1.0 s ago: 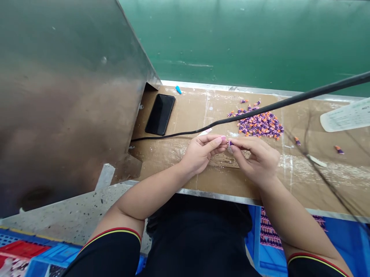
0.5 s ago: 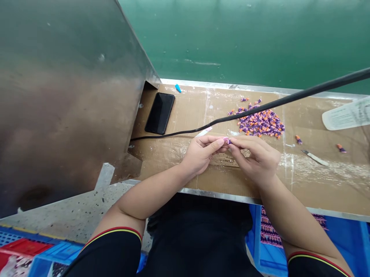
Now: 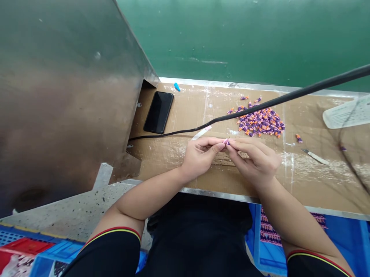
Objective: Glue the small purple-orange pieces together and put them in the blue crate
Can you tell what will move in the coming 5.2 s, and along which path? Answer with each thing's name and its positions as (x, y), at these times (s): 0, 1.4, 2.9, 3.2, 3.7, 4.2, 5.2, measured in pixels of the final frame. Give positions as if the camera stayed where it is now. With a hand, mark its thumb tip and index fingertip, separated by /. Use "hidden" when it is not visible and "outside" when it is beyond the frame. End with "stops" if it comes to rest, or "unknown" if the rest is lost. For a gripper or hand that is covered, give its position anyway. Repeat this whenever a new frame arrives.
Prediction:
small purple-orange piece: (228, 142) (237, 157) hidden hidden hidden hidden hidden
small pink piece: (225, 142) (233, 156) hidden hidden hidden hidden hidden
left hand: (228, 144)/(228, 144) (232, 157)/(232, 144) (241, 164)/(230, 150) (234, 158)/(227, 148) (230, 156)/(228, 149) (230, 157)/(228, 148) (232, 153)/(223, 143)
right hand: (227, 147)/(228, 147) (240, 162)/(238, 162) (300, 245)/(295, 238) (301, 246)/(297, 239) (298, 242)/(295, 240) (298, 241)/(294, 240) (351, 263)/(350, 258)

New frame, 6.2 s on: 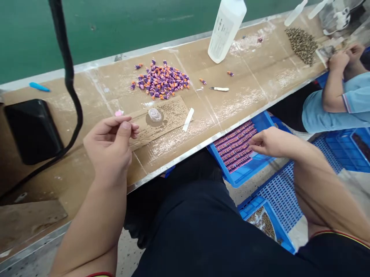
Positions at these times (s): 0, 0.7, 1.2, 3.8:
small purple-orange piece: (203, 82) (203, 82) (203, 82) (196, 85)
right hand: (248, 149)/(252, 152) (253, 155)/(252, 156) (251, 157)/(250, 156) (197, 87)/(196, 86)

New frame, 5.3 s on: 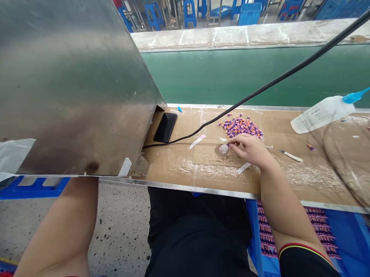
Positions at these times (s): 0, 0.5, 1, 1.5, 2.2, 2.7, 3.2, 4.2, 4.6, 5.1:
small purple-orange piece: (228, 144) (231, 147) (235, 139) (232, 139) (224, 141) (225, 141) (218, 142) (218, 141) (219, 140) (225, 137)
small pink piece: hidden hidden hidden (214, 139) (216, 141) (215, 140) (215, 140) (217, 140) (217, 140) (223, 136)
right hand: (231, 145)/(227, 146) (234, 149)/(232, 150) (237, 140)/(234, 140) (233, 140)/(231, 139) (225, 141)/(224, 143) (225, 140)/(224, 142) (218, 145)/(216, 143) (217, 146)/(216, 143) (218, 146)/(217, 142) (226, 140)/(225, 138)

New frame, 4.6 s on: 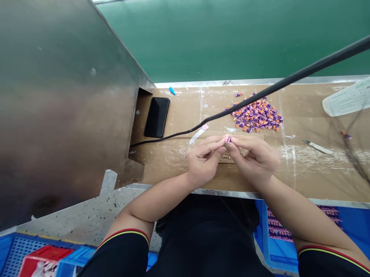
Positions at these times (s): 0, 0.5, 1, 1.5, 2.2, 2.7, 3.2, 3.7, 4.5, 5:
small purple-orange piece: (229, 140) (237, 133) (264, 148) (284, 160) (287, 160) (288, 159) (287, 161) (254, 198) (247, 191) (263, 157)
small pink piece: (227, 139) (234, 132) (262, 148) (282, 159) (284, 159) (285, 159) (284, 162) (248, 197) (242, 191) (237, 174)
left hand: (225, 149)/(230, 141) (226, 148)/(226, 130) (221, 144)/(223, 135) (225, 146)/(228, 143) (228, 150)/(231, 149) (227, 150)/(230, 148) (229, 153)/(233, 152) (245, 209)/(249, 198) (244, 198)/(245, 196) (239, 179)/(237, 169)
right hand: (228, 146)/(227, 143) (238, 137)/(237, 134) (286, 162)/(278, 161) (284, 161)/(283, 158) (280, 159)/(281, 159) (281, 163)/(286, 151) (284, 163)/(285, 159) (252, 195)/(255, 196) (250, 190)/(250, 187) (265, 154)/(262, 153)

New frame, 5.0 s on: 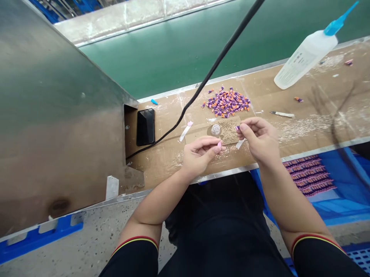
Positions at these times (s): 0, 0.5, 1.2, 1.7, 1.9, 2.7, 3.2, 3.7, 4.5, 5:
small purple-orange piece: (238, 129) (221, 124) (218, 127) (208, 129) (208, 130) (207, 129) (206, 130) (208, 128) (209, 127) (237, 124)
small pink piece: (220, 145) (202, 128) (199, 128) (200, 128) (201, 128) (202, 128) (204, 130) (206, 128) (207, 127) (236, 125)
left hand: (222, 148)/(220, 143) (201, 127)/(203, 129) (198, 125)/(201, 129) (198, 126)/(202, 130) (199, 126)/(203, 130) (201, 128)/(202, 129) (204, 131)/(203, 129) (206, 133)/(207, 127) (207, 133)/(209, 127) (195, 126)/(195, 121)
right hand: (238, 124)/(238, 127) (222, 124)/(219, 125) (220, 127)/(217, 128) (208, 134)/(207, 133) (210, 134)/(206, 130) (208, 134)/(208, 133) (207, 134)/(208, 133) (208, 133)/(209, 133) (209, 133)/(209, 131) (240, 125)/(236, 127)

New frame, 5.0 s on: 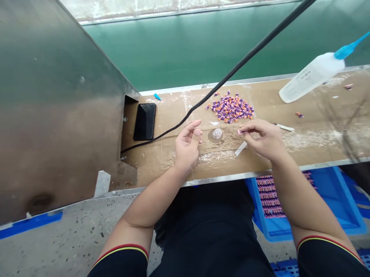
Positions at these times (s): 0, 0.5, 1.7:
small purple-orange piece: (240, 132) (256, 142) hidden
small pink piece: (239, 132) (255, 142) hidden
left hand: (200, 129)/(199, 123) (204, 130)/(205, 128) (216, 140)/(216, 136)
right hand: (243, 132)/(239, 134) (260, 147)/(258, 134) (303, 211)/(301, 212)

